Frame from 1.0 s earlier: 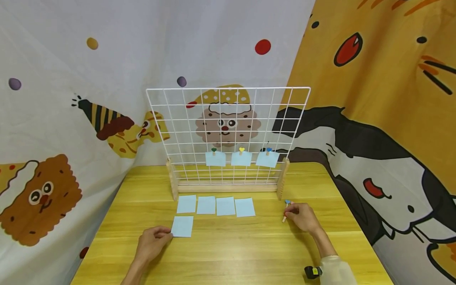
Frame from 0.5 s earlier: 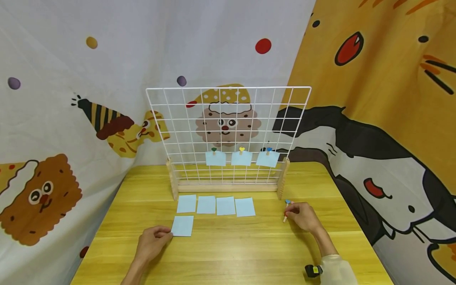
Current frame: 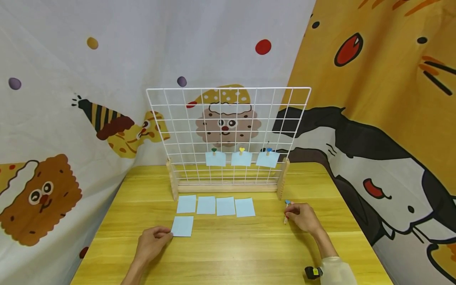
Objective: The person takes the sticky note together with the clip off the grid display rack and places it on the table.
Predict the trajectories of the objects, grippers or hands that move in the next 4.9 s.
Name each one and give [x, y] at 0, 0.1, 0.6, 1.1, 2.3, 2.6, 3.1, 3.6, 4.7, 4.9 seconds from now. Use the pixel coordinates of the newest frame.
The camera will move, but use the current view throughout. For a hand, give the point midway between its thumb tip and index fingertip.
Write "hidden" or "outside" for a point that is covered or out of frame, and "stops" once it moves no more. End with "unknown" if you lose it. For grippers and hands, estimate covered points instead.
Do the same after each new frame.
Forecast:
left hand: [172, 234] [172, 234] [170, 232] [170, 218] [188, 201] [191, 196] [194, 189] [198, 183] [206, 171] [207, 169]
right hand: [287, 214] [287, 214] [288, 211] [283, 203] [266, 188] [260, 184] [252, 178] [244, 172] [224, 162] [221, 160]

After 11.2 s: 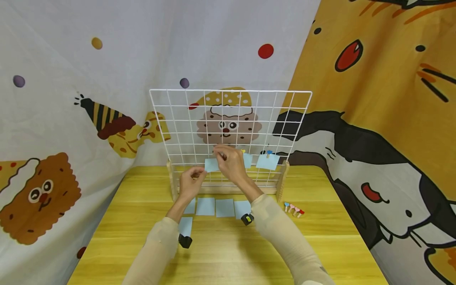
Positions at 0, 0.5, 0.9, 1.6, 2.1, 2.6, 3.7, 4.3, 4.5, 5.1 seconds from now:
light blue sticky note: [212, 165] [212, 167] [209, 168] [206, 174] [204, 180] [206, 187] [206, 206] [205, 218] [205, 221] [203, 227]
wooden clip with green heart: [214, 153] [217, 156] [222, 160] [232, 169] [240, 175] [251, 181] [267, 194] [272, 203] [274, 205] [285, 209]
left hand: [206, 171] [204, 174] [202, 176] [198, 182] [195, 188] [197, 196] [197, 216] [197, 227] [196, 230] [196, 237]
right hand: [215, 150] [219, 155] [223, 160] [233, 169] [242, 176] [253, 182] [271, 195] [274, 204] [276, 206] [287, 209]

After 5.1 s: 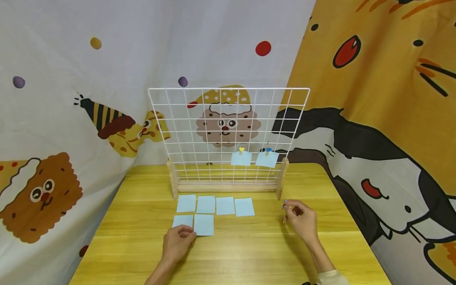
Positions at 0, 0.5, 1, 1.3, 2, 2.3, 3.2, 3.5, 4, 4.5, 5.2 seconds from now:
wooden clip with green heart: [284, 206] [291, 210] [294, 214] [293, 220] [292, 222] stops
left hand: [196, 234] [195, 236] [195, 236] [195, 236] [195, 235] [194, 234] [192, 233] [192, 233] [192, 229] [195, 225] [201, 217]
right hand: [287, 207] [295, 210] [298, 214] [297, 218] [295, 219] [294, 219] [294, 219] [294, 219] [293, 217] [293, 212] [287, 205]

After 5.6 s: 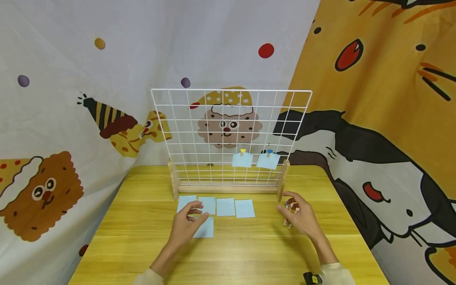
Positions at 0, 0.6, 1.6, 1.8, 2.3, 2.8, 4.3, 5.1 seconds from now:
left hand: [206, 210] [214, 199] [229, 180] [229, 177] [230, 173] [233, 170] [235, 166] [236, 166]
right hand: [281, 202] [272, 191] [258, 171] [255, 167] [248, 159] [245, 155] stops

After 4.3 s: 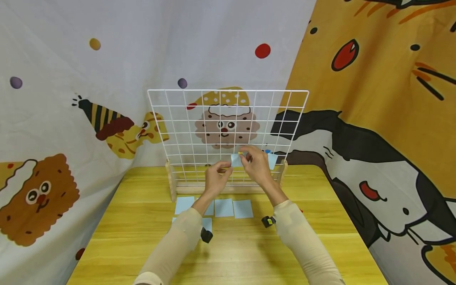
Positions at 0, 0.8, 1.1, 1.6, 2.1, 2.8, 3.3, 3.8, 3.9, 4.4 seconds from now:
light blue sticky note: [237, 161] [237, 160] [237, 160] [237, 161] [238, 162] [235, 166] [231, 170] [227, 174] [226, 174] [221, 180]
wooden clip with yellow heart: [241, 154] [240, 153] [239, 153] [240, 154] [241, 153] [247, 156] [254, 163] [260, 171] [260, 173] [267, 181]
left hand: [233, 167] [234, 166] [234, 167] [234, 168] [232, 169] [228, 173] [224, 176] [220, 181] [219, 182] [214, 187]
right hand: [242, 153] [241, 153] [241, 153] [242, 153] [243, 152] [249, 156] [256, 163] [262, 173] [263, 174] [269, 181]

